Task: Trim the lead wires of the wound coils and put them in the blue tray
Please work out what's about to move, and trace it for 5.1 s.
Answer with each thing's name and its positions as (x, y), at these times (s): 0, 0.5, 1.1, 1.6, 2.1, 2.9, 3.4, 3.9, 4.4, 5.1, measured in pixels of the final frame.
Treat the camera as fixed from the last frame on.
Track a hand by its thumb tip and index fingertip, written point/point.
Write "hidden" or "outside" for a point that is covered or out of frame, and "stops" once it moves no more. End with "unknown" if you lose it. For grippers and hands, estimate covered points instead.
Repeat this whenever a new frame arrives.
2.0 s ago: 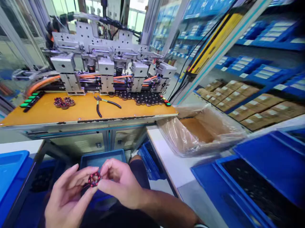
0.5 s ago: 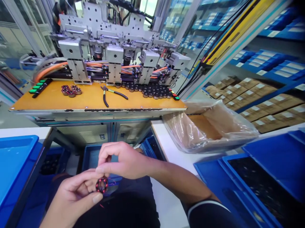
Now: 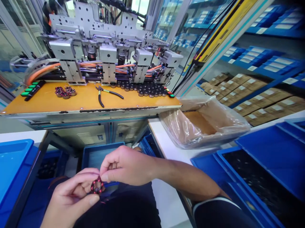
red-wire wound coil: (98, 186) (97, 192) (91, 198) (93, 200) (97, 187) (99, 192) (102, 180) (104, 193) (100, 186) (100, 182)
left hand: (98, 193)/(97, 178) (98, 199)/(96, 178) (93, 209)/(95, 189) (92, 215)/(100, 195) (102, 198)/(97, 172) (83, 208)/(77, 202) (100, 184)/(102, 176) (92, 189)/(109, 191) (92, 199)/(80, 198) (105, 194)/(91, 195)
right hand: (101, 179)/(102, 182) (105, 185)/(104, 190) (108, 190)/(106, 184) (104, 200)/(103, 198) (104, 187)/(104, 188) (109, 188)/(106, 189) (112, 186)/(109, 188) (113, 196)/(108, 195) (112, 181)/(110, 182) (113, 179)/(113, 188)

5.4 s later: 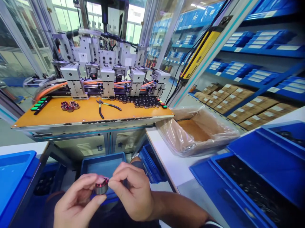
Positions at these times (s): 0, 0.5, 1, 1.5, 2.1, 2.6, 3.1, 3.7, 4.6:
red-wire wound coil: (102, 186) (99, 184) (107, 180) (107, 189) (100, 185) (97, 191) (86, 187) (70, 182) (81, 181)
black and yellow wire cutters: (105, 106) (105, 106) (105, 106) (105, 106) (105, 106) (105, 106) (105, 106) (111, 119) (107, 197)
left hand: (102, 192)/(94, 181) (101, 190)/(94, 191) (90, 174)/(94, 172) (108, 195)/(108, 181) (99, 193)/(100, 184) (94, 202)/(97, 191) unknown
right hand: (110, 181)/(111, 189) (101, 192)/(109, 191) (104, 194)/(104, 177) (113, 195)/(110, 187) (119, 173)/(119, 179) (104, 188)/(112, 188) (92, 113)/(101, 105) (115, 127)/(110, 117) (111, 219)/(92, 189)

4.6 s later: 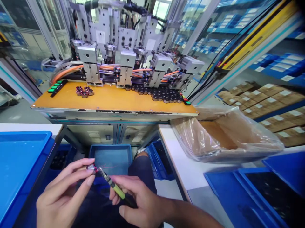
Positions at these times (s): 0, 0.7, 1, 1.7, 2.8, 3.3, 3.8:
red-wire wound coil: (92, 169) (92, 170) (93, 171) (96, 177) (97, 180) (39, 199) outside
black and yellow wire cutters: (117, 189) (118, 191) (119, 187) (122, 197) (121, 195) (125, 169) (115, 98)
left hand: (90, 180)/(93, 174) (90, 181)/(94, 176) (90, 182)/(94, 177) (89, 188)/(77, 180) (89, 189)/(78, 177) unknown
right hand: (121, 212)/(103, 180) (123, 212)/(112, 204) (121, 206)/(112, 201) (127, 227)/(105, 188) (126, 220)/(119, 214) (131, 175)/(117, 157) (115, 102)/(115, 97)

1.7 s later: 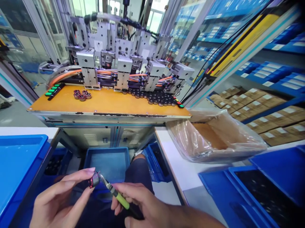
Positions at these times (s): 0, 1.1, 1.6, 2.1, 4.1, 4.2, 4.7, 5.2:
red-wire wound coil: (94, 181) (95, 183) (34, 205) outside hidden hidden outside hidden
black and yellow wire cutters: (120, 198) (119, 197) (123, 170) (111, 101) (113, 97) (112, 97) (113, 99) (117, 99)
copper-wire wound coil: hidden hidden hidden hidden (74, 93) (70, 94) (46, 119) (81, 177)
right hand: outside/(103, 190) (124, 222)/(117, 216) (128, 177)/(114, 159) (113, 105)/(113, 100) (110, 101)/(112, 96) (110, 101)/(112, 96) (110, 101)/(112, 97) (104, 196)/(88, 182)

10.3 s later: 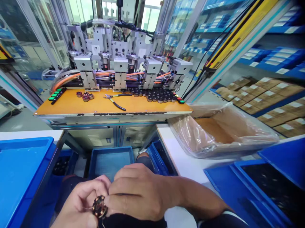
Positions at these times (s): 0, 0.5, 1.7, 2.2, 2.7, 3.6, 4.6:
copper-wire wound coil: (100, 206) (101, 199) (102, 200) (108, 191) (110, 196) (113, 192) (114, 188)
left hand: (95, 224)/(104, 206) (103, 209)/(103, 193) unknown
right hand: (110, 208)/(110, 205) (108, 197)/(108, 197) (113, 197)/(112, 197) (119, 200)/(114, 197) (121, 196)/(118, 192) (120, 188)/(118, 191) (119, 185)/(120, 188)

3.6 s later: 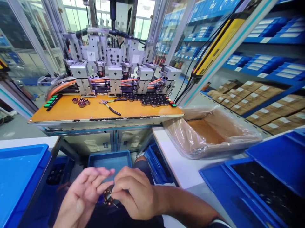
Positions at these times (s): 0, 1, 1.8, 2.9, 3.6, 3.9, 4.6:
copper-wire wound coil: (108, 197) (110, 193) (104, 184) (105, 180) (103, 189) (101, 192) (99, 189)
left hand: (85, 198)/(99, 182) (104, 187)/(113, 190) (101, 192)/(99, 187) (106, 189)/(108, 173) (103, 197)/(106, 185) (101, 200)/(104, 187) (97, 197)/(99, 193)
right hand: (115, 193)/(114, 196) (114, 189)/(115, 192) (108, 186)/(113, 189) (113, 194)/(111, 182) (114, 182)/(116, 185) (112, 194)/(114, 194) (106, 197)/(109, 183)

